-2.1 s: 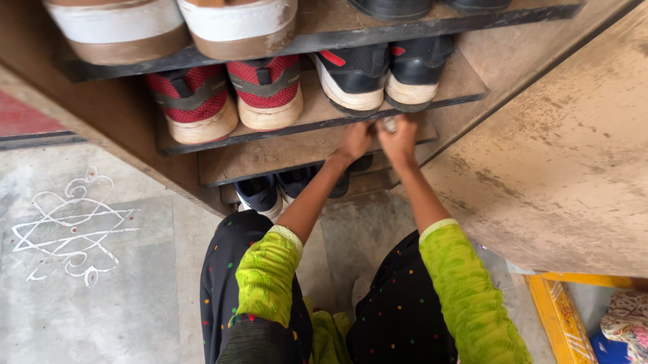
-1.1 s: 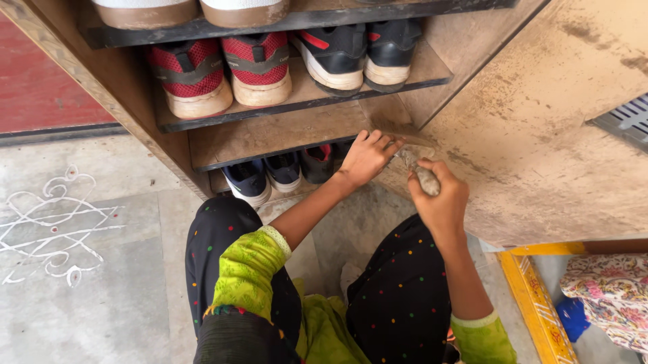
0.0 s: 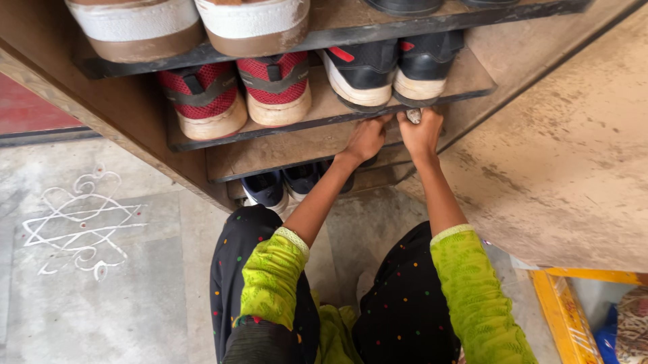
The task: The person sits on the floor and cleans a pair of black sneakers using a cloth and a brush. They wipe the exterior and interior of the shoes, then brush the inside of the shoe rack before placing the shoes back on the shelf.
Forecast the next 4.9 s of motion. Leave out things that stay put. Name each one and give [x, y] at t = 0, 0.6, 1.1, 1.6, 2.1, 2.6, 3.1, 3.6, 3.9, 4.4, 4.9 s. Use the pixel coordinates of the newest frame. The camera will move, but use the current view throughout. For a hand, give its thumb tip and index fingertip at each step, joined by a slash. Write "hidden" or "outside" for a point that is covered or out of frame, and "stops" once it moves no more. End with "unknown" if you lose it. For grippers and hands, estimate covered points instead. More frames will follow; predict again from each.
wide brush with worn pale handle: [413, 115] [431, 170] [423, 158] [389, 125] [408, 126] [444, 176] [366, 134] [388, 115] [388, 140] [422, 196] [347, 142]
left hand: [380, 130]/[393, 111] [410, 173]/[427, 143] [391, 147]/[404, 122] [358, 124]/[355, 115] [368, 132]/[368, 116] [391, 169]/[402, 153] [321, 123]/[322, 122] [340, 129]/[336, 123] [347, 133]/[353, 117] [378, 188]/[387, 169] [314, 134]/[319, 118]
right hand: [400, 110]/[409, 107] [433, 190]/[443, 179] [421, 178]/[430, 165] [379, 125]/[386, 115] [411, 138]/[417, 128] [466, 201]/[472, 186] [371, 148]/[375, 134] [375, 110]/[382, 105] [395, 154]/[402, 142] [448, 216]/[452, 202] [352, 156]/[358, 141]

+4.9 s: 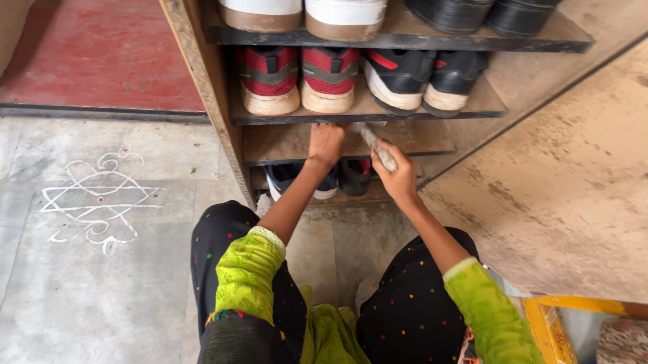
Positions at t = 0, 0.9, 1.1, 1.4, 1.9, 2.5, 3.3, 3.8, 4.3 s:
wide brush with worn pale handle: [372, 141] [385, 148] [401, 171] [413, 180] [349, 142] [365, 133] [394, 176] [338, 138] [337, 124]
left hand: [338, 137]/[344, 123] [357, 143]/[364, 127] [370, 174]/[379, 156] [375, 175]/[385, 155] [331, 139]/[336, 117] [347, 136]/[350, 122] [361, 177]/[366, 162] [321, 139]/[324, 125] [316, 134]/[318, 127]
right hand: [375, 154]/[381, 141] [392, 159]/[397, 148] [415, 185]/[418, 171] [428, 201]/[430, 180] [342, 144]/[348, 129] [358, 135]/[364, 122] [410, 190]/[411, 174] [339, 157]/[344, 143] [328, 124]/[331, 114]

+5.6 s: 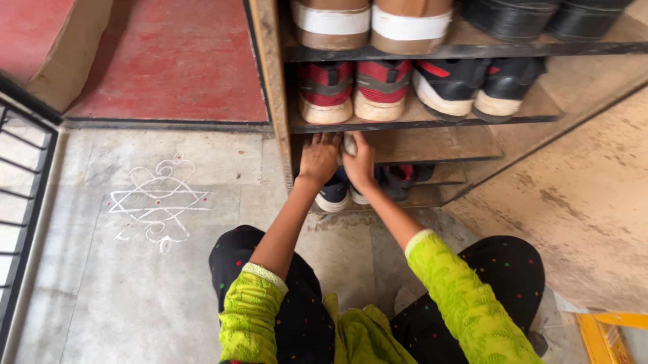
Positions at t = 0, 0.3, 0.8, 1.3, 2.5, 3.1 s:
wide brush with worn pale handle: [349, 143] [344, 134] [362, 167] [411, 227] [487, 231] [476, 232]
left hand: [333, 149]/[339, 130] [327, 142]/[328, 132] [344, 171]/[351, 149] [377, 225]/[378, 214] [397, 231]/[393, 225] [387, 240]/[383, 231]
right hand: [341, 142]/[346, 131] [333, 131]/[337, 120] [371, 181]/[374, 167] [429, 238]/[425, 225] [500, 225]/[498, 222] [485, 222]/[488, 222]

